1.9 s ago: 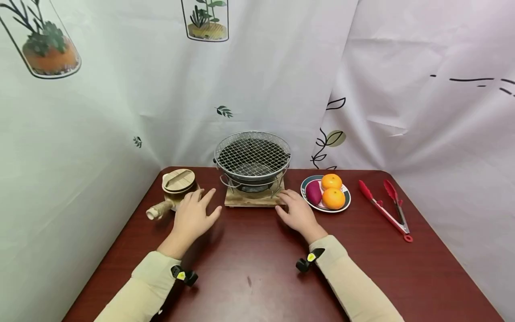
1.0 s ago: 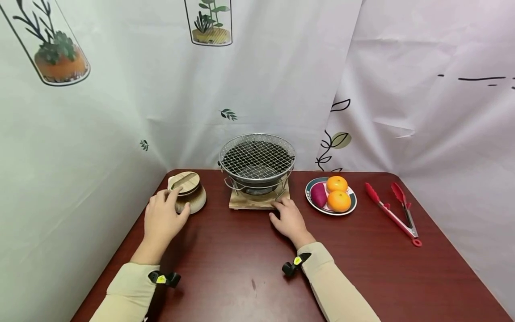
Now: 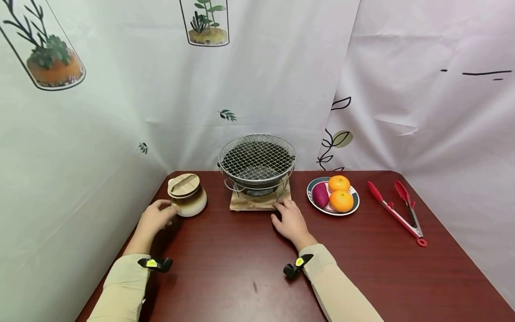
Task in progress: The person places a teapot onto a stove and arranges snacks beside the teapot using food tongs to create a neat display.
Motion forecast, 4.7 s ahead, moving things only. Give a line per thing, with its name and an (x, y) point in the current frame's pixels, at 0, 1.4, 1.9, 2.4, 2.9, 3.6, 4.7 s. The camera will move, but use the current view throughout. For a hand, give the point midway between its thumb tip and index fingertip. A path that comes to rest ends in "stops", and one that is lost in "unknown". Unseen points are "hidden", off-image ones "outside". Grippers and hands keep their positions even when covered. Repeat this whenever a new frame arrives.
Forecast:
ceramic teapot with wooden lid: (188, 194) (191, 185) (192, 168) (190, 153) (193, 135) (214, 122) (246, 129)
left hand: (167, 207) (170, 198) (170, 180) (169, 165) (172, 147) (195, 131) (228, 135)

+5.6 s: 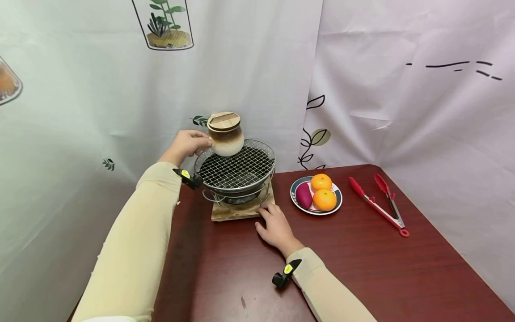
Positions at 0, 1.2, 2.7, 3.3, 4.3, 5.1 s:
left hand: (204, 140) (199, 133) (194, 170) (208, 204) (228, 221) (230, 224)

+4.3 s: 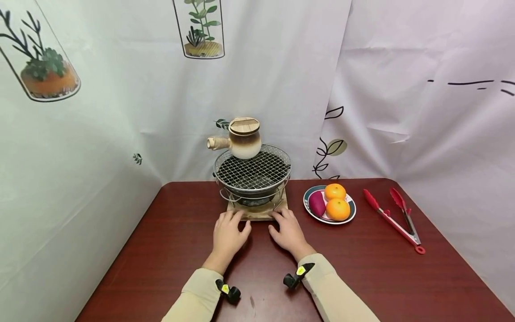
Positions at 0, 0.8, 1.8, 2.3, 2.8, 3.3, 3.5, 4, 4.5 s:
left hand: (242, 219) (244, 222) (251, 229) stops
right hand: (266, 222) (266, 222) (265, 223) (265, 223) (266, 223) (265, 223) (266, 221) (278, 216) (307, 211)

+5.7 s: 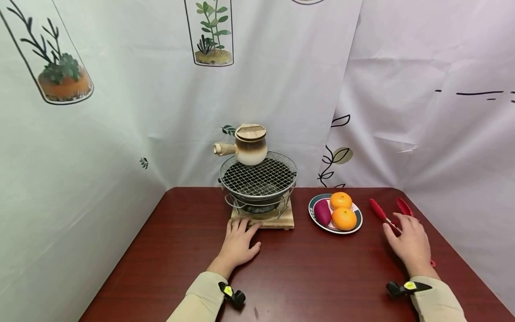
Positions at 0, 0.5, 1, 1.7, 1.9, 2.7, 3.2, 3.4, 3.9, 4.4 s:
red food tongs: (398, 222) (402, 224) (401, 224) (404, 222) (407, 221) (399, 218) (390, 226) (385, 227) (381, 228) (379, 232)
right hand: (391, 222) (408, 227) (409, 234) (411, 234) (414, 232) (403, 238) (394, 242) (390, 240) (387, 240) (385, 243)

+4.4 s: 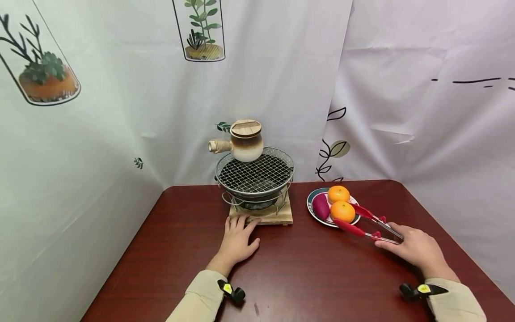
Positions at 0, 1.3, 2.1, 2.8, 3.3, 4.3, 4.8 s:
red food tongs: (377, 226) (380, 223) (369, 209) (362, 190) (357, 178) (336, 164) (320, 162)
orange: (342, 212) (344, 206) (332, 195) (325, 178) (320, 167) (304, 155) (290, 154)
right hand: (384, 236) (386, 233) (373, 219) (369, 198) (363, 187) (341, 171) (322, 169)

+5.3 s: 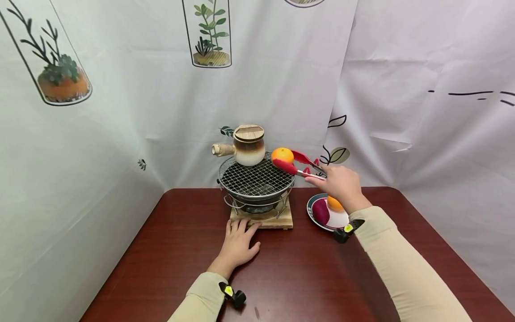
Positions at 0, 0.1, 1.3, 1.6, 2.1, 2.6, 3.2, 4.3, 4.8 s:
red food tongs: (310, 166) (308, 166) (304, 170) (320, 172) (348, 185) (364, 200) (366, 210) stops
right hand: (310, 173) (309, 173) (307, 175) (323, 179) (352, 194) (371, 208) (373, 218) (365, 221) (367, 217)

